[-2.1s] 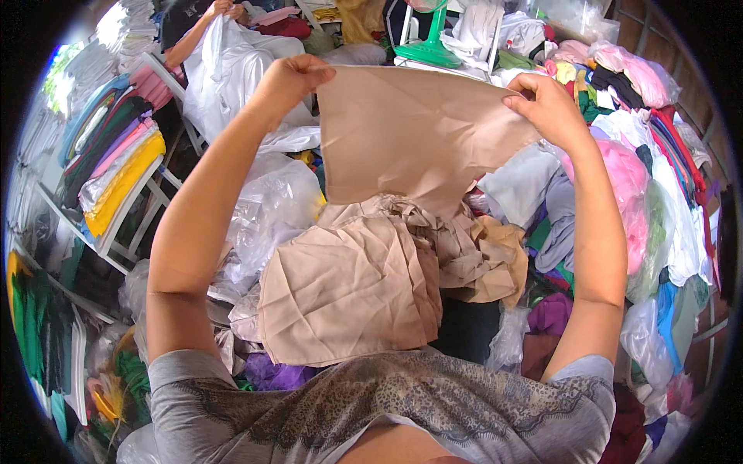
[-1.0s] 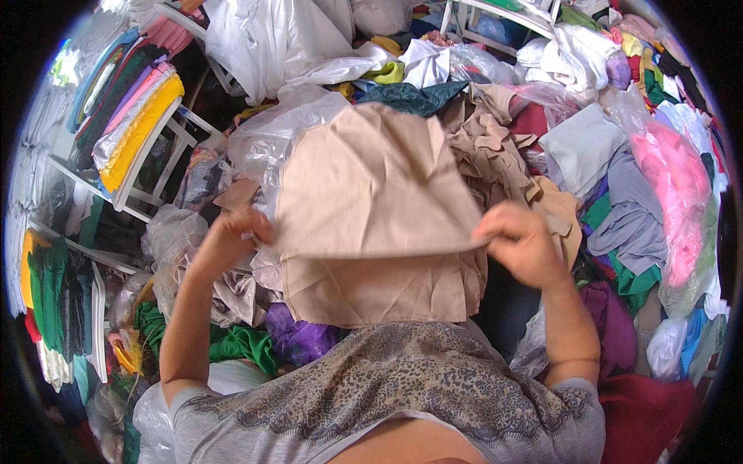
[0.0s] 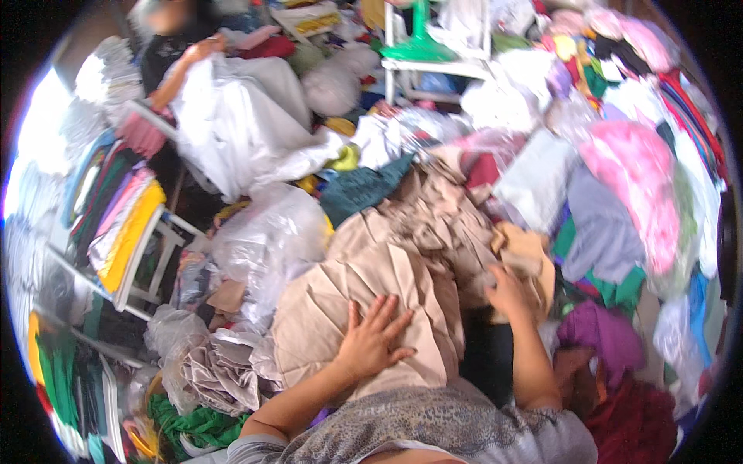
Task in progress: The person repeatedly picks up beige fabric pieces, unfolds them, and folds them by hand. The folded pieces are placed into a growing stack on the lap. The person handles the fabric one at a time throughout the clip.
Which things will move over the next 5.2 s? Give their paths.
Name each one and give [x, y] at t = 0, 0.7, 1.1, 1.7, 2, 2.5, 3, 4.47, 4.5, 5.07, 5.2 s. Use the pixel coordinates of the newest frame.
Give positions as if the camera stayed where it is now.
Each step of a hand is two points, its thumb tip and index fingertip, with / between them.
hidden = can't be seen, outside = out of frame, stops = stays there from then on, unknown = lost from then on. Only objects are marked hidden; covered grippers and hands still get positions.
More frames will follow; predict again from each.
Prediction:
beige fabric piece: [474, 273] [478, 258] [504, 263] [499, 268] [495, 291] [437, 178] [370, 95] [377, 188] [382, 180] [463, 243] [433, 233]
left hand: [412, 353]/[409, 311] [404, 337]/[397, 311] [409, 340]/[402, 310] [409, 340]/[403, 310] [491, 289]/[483, 197] [388, 85]/[379, 82] [292, 28]/[305, 15] [281, 191]/[284, 186] [280, 179]/[286, 175] [429, 162]/[409, 127] [403, 126]/[373, 106]
right hand: [488, 288]/[491, 270] [509, 249]/[511, 248] [563, 230]/[567, 224] [549, 224]/[553, 221] [526, 224]/[540, 220] [530, 108]/[533, 99] [508, 50]/[510, 45] [458, 94]/[462, 92] [464, 79]/[470, 79] [441, 120]/[409, 110] [432, 168]/[409, 137]

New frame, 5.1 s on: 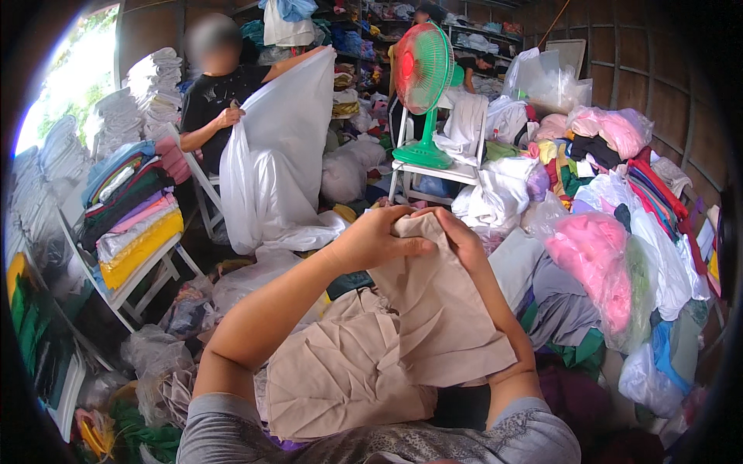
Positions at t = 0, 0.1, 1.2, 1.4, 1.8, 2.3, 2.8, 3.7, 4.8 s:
beige fabric piece: [441, 307] [420, 300] [332, 360] [336, 386] [345, 384] [351, 382] stops
beige fabric piece: hidden hidden hidden hidden hidden [449, 341] [467, 323] [448, 231] [381, 223]
left hand: [425, 246]/[414, 222] [411, 221]/[392, 204] [254, 405]/[254, 398] [250, 418]/[256, 414] [327, 389]/[329, 364] unknown
right hand: [435, 220]/[417, 211] [426, 249]/[413, 229] [419, 392]/[409, 390] [418, 412]/[409, 410] [416, 426]/[409, 420] [456, 375]/[455, 360] [495, 288]/[493, 286] [517, 233]/[520, 226] [477, 183]/[476, 184]

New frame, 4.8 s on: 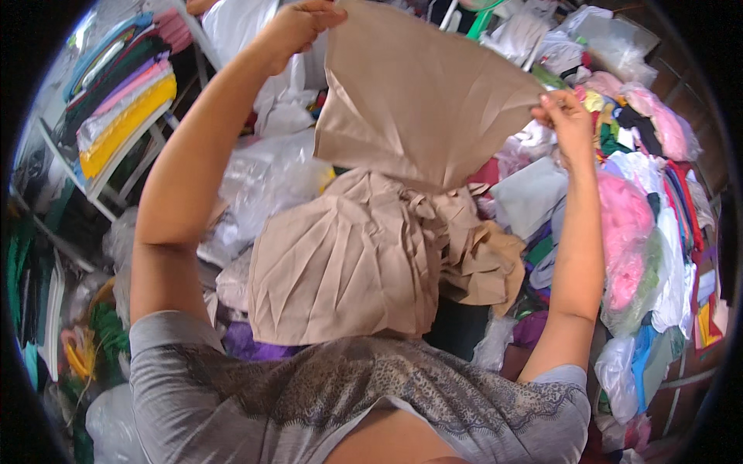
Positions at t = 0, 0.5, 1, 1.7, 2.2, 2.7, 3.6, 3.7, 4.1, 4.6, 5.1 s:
beige fabric piece: [418, 99] [334, 246] [337, 268] [351, 261] [351, 261] [351, 261] [351, 261] [351, 261] [351, 261] hidden hidden
beige fabric piece: hidden hidden hidden hidden [466, 239] [493, 201] [419, 92] [403, 91] [341, 222] [334, 268] [350, 268]
left hand: [341, 19]/[340, 23] [235, 291]/[243, 296] [242, 317]/[241, 323] [365, 331]/[375, 276] [380, 332]/[396, 289] [499, 179]/[499, 159] [358, 42]/[357, 34] [338, 43]/[339, 29] [249, 268]/[252, 255] [245, 325]/[256, 313] [362, 250]/[349, 221]
right hand: [543, 93]/[540, 94] [433, 301]/[429, 289] [414, 334]/[409, 322] [442, 259]/[442, 248] [473, 215]/[476, 213] [520, 138]/[521, 138] [516, 106]/[520, 106] [504, 102]/[508, 103] [426, 288]/[422, 281] [419, 337]/[414, 327] [355, 241]/[362, 223]

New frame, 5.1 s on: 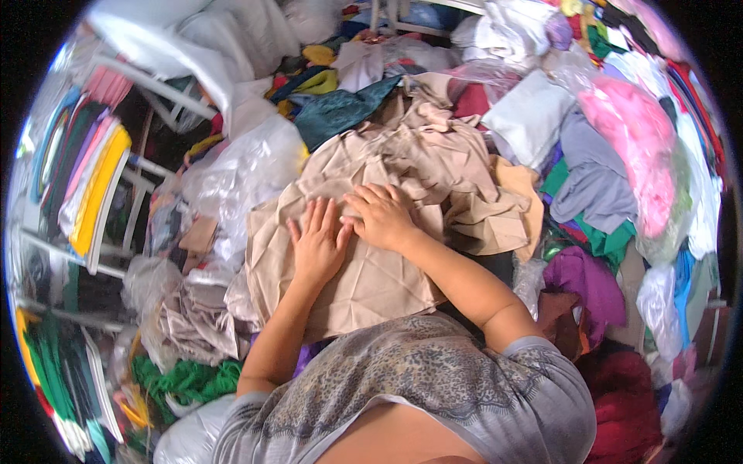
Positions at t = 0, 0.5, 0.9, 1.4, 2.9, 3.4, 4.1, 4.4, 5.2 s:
beige fabric piece: hidden [447, 158] [434, 147] [453, 122] [333, 259] [338, 252] [338, 252] [338, 252] [327, 239]
stack of beige fabric pieces: [354, 261] [354, 261] [354, 261] [354, 261] [354, 261] [354, 261] [354, 261] [354, 261] [339, 241]
right hand: [345, 220]/[348, 197] [434, 179]/[439, 168] [462, 118]/[465, 119] [458, 46]/[451, 28] [434, 307]/[431, 288] [363, 236]/[364, 200] [377, 232]/[386, 197] [436, 226]/[429, 204] [424, 269]/[414, 259]

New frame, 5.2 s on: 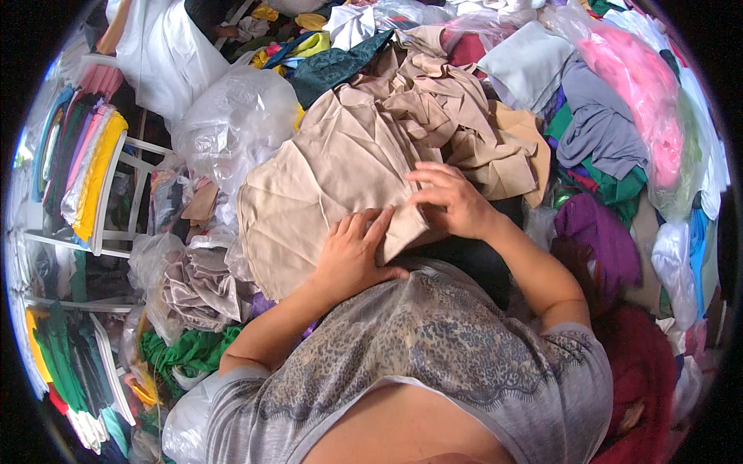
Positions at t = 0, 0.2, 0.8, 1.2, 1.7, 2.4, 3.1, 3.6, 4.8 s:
beige fabric piece: [325, 191] [316, 188] [280, 202] [318, 192] hidden hidden hidden hidden hidden
stack of beige fabric pieces: [339, 195] [339, 194] [344, 205] [338, 196] [320, 186] [289, 127] [322, 184] [325, 198] [331, 207]
left hand: [398, 267]/[389, 206] [369, 228]/[363, 208] [336, 209]/[338, 198] [389, 238]/[373, 205] [334, 192]/[334, 168] [244, 203]/[227, 170] [193, 289]/[192, 260] [234, 192]/[244, 174] [268, 242]/[238, 205]
right hand: [426, 212]/[414, 201] [403, 193]/[396, 175] [436, 236]/[441, 215] [431, 214]/[435, 207] [367, 178]/[334, 122] [311, 85]/[298, 80] [465, 158]/[451, 144] [451, 165]/[442, 148] [429, 191]/[442, 155]

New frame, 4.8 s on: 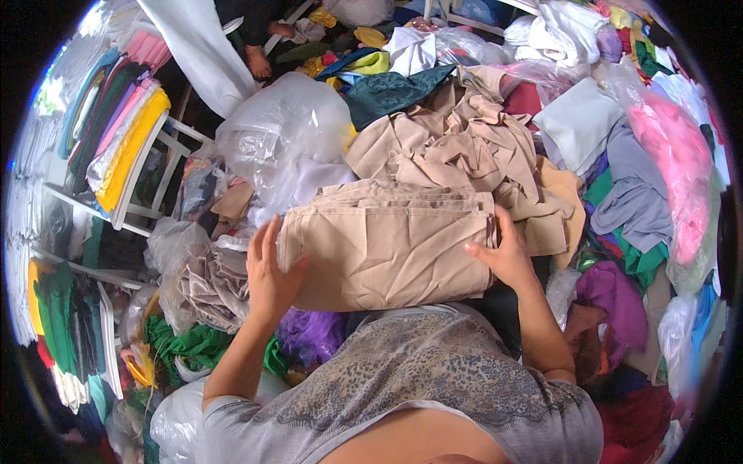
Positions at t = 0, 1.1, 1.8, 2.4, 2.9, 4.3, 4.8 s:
pinkish beige fabric piece: hidden [484, 112] [425, 47] [405, 41] [406, 158] [396, 238] [396, 238]
left hand: [305, 261]/[281, 219] [473, 70]/[464, 34] outside outside [266, 225]/[270, 220] [376, 242]/[343, 204] [427, 275]/[416, 225]
right hand: [470, 239]/[487, 206] [493, 55]/[481, 44] [496, 68]/[493, 55] [523, 43]/[527, 43] [529, 239]/[527, 228] [430, 255]/[446, 210] [443, 147]/[446, 135]

